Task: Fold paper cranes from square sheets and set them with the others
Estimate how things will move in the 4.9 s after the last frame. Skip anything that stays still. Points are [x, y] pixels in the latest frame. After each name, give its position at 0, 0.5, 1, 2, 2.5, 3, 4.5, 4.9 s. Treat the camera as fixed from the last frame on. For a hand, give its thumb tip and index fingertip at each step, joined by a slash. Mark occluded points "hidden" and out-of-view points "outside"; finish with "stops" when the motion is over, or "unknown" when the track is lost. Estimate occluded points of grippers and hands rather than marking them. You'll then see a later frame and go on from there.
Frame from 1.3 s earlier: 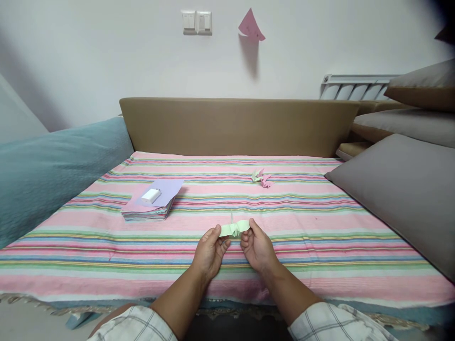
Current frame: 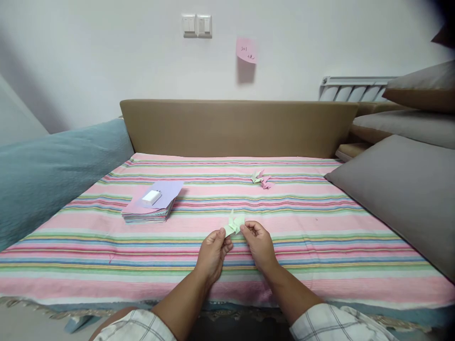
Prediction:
light green paper crane: [235, 224] [247, 212] [283, 181] [269, 175] stops
right hand: [241, 226]/[242, 227] [254, 213]/[255, 214] [289, 182]/[289, 184] [272, 176]/[272, 178] [269, 178]/[270, 180] unknown

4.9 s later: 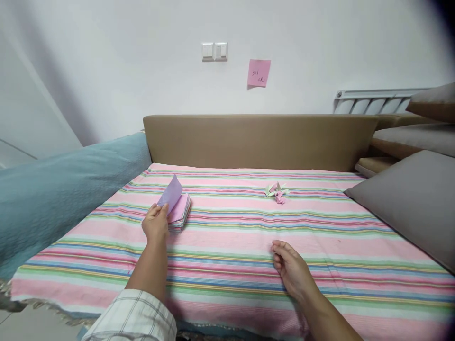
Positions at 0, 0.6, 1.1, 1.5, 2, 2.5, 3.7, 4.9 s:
lavender square paper sheet: hidden [167, 194] [241, 226] [250, 249] [252, 258] [249, 251] [251, 237] [253, 266]
right hand: [272, 246]/[275, 244] [271, 247]/[273, 245] [275, 245]/[275, 242] [271, 261]/[266, 252] [267, 285]/[255, 263] [274, 271]/[258, 261] [277, 247]/[274, 250] [270, 303]/[257, 261]

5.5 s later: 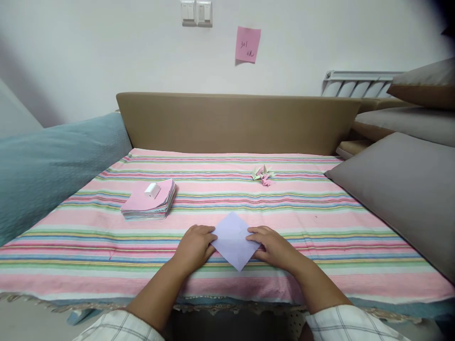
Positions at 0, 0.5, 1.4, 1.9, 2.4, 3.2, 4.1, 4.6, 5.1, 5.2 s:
lavender square paper sheet: [235, 240] [233, 227] [232, 225] [233, 227] [234, 226] [233, 228] [232, 228] [235, 236] stops
left hand: [215, 246]/[219, 240] [212, 235]/[206, 238] [241, 277]/[246, 247] unknown
right hand: [252, 254]/[245, 239] [253, 231]/[257, 238] [247, 245]/[237, 242] [264, 243]/[256, 242] [267, 238]/[262, 239] [258, 239]/[255, 228] [256, 235]/[250, 229] [257, 245]/[245, 240] [259, 245]/[248, 244] [259, 246]/[249, 243]

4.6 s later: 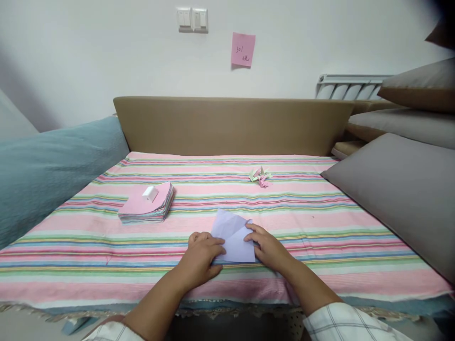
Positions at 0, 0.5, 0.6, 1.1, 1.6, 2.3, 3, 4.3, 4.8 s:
left hand: [218, 267]/[226, 254] [207, 254]/[220, 241] [210, 248]/[219, 241] [215, 240]/[207, 246] [214, 242]/[206, 249] [223, 250]/[235, 246] [225, 251]/[234, 245] [197, 252]/[208, 253] [212, 245]/[208, 237]
right hand: [255, 246]/[244, 242] [257, 246]/[247, 246] [257, 248]/[247, 245] [248, 238]/[249, 243] [247, 236]/[252, 244] [246, 238]/[253, 245] [246, 248]/[235, 246] [262, 245]/[251, 246] [252, 235]/[250, 222]

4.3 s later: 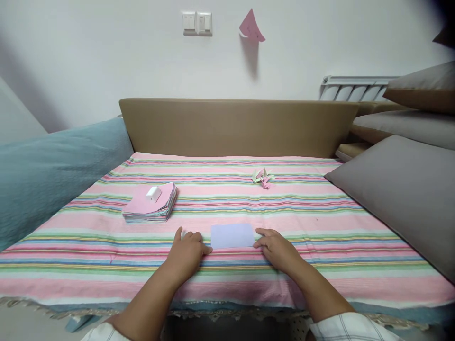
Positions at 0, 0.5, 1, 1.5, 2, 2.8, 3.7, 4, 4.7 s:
lavender square paper sheet: [232, 236] [233, 234] [233, 235] [236, 239] [237, 246] [233, 235] stops
left hand: [200, 252]/[211, 254] [215, 246]/[211, 238] [217, 254]/[219, 255] [226, 258]/[228, 255] [221, 261]/[227, 255] [214, 245]/[208, 249] [213, 242]/[211, 241] [225, 251]/[231, 248] [226, 252]/[232, 249]
right hand: [265, 247]/[254, 248] [255, 237]/[253, 223] [254, 236]/[252, 231] [256, 247]/[247, 239] [259, 245]/[247, 242] [252, 241]/[254, 248] [251, 242]/[258, 249] [251, 242]/[256, 248] [247, 234]/[251, 243]

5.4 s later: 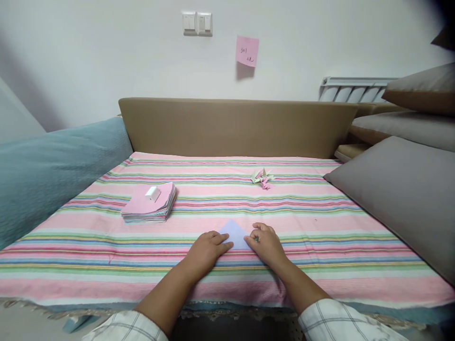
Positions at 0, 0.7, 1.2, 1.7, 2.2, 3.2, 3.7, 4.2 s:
left hand: [223, 250]/[235, 245] [227, 242]/[234, 238] [227, 245]/[234, 235] [228, 247]/[235, 235] [228, 248]/[234, 236] [228, 247]/[234, 234] [227, 244]/[236, 235] [232, 254]/[240, 252]
right hand: [247, 237]/[250, 244] [247, 238]/[251, 244] [248, 238]/[251, 244] [244, 243]/[237, 240] [244, 249]/[238, 252] [264, 248]/[254, 248] [258, 251]/[248, 251] [258, 252]/[247, 252]

